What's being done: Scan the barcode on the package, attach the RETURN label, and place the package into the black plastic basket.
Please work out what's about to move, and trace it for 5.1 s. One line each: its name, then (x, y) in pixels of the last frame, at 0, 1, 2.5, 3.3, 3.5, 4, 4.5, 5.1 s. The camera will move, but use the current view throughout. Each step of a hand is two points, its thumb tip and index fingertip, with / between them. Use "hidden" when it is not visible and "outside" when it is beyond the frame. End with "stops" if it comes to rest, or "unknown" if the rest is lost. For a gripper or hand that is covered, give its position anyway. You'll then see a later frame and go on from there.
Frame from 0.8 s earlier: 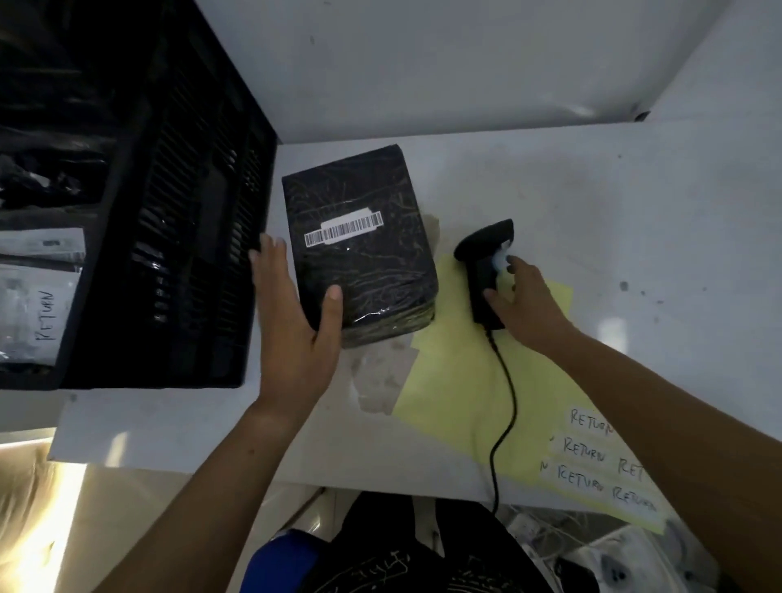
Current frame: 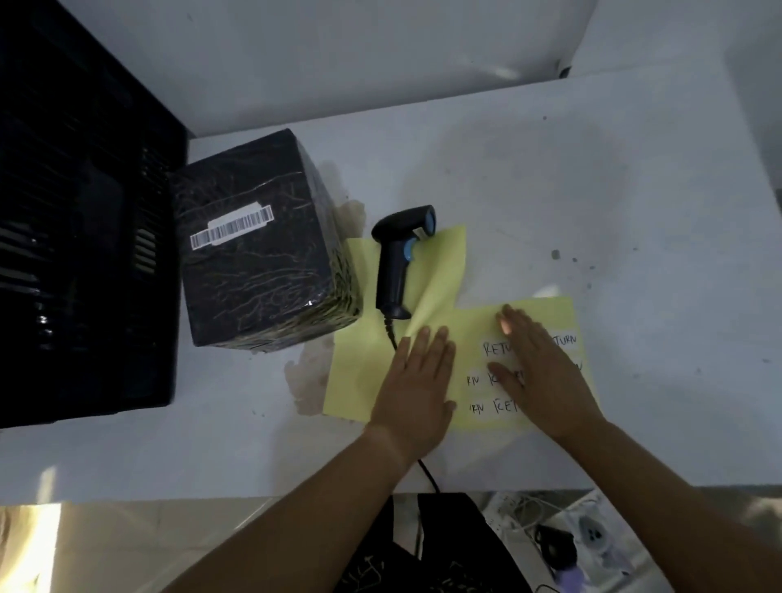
black plastic-wrapped package with barcode: (263, 242) (263, 242) (263, 242) (263, 242) (263, 242) (263, 242) (263, 240) (126, 161)
white handwritten RETURN label: (501, 348) (509, 344) (531, 328) (59, 252) (123, 260) (176, 262) (215, 263) (54, 196)
left hand: (454, 399)/(448, 339) (475, 398)/(475, 335) (499, 348)/(489, 322) (183, 257)/(184, 263) (196, 261)/(197, 271) (213, 267)/(204, 273) (226, 256)/(207, 233) (42, 201)/outside
right hand: (493, 359)/(504, 316) (504, 332)/(504, 332) (537, 314)/(532, 318) (233, 252)/(226, 226) (256, 254)/(245, 251) (262, 251)/(261, 247) (254, 245)/(295, 206) (180, 182)/(191, 113)

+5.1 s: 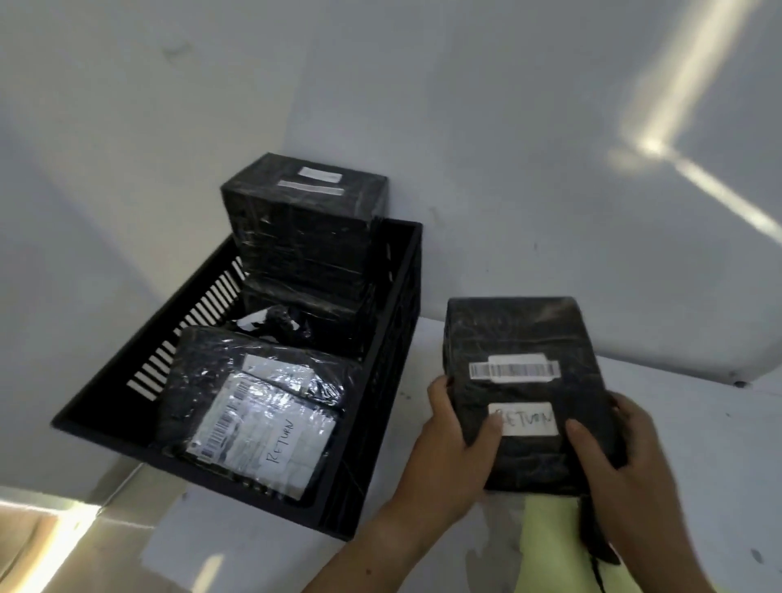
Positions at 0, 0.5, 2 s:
black plastic-wrapped package with barcode: (523, 391) (234, 257) (201, 267)
white handwritten RETURN label: (523, 419) (253, 288) (255, 252)
left hand: (497, 411)/(465, 373) (199, 303)/(124, 241) (348, 325)/(346, 280)
right hand: (572, 426)/(599, 394) (297, 270)/(313, 207) (387, 288)/(391, 260)

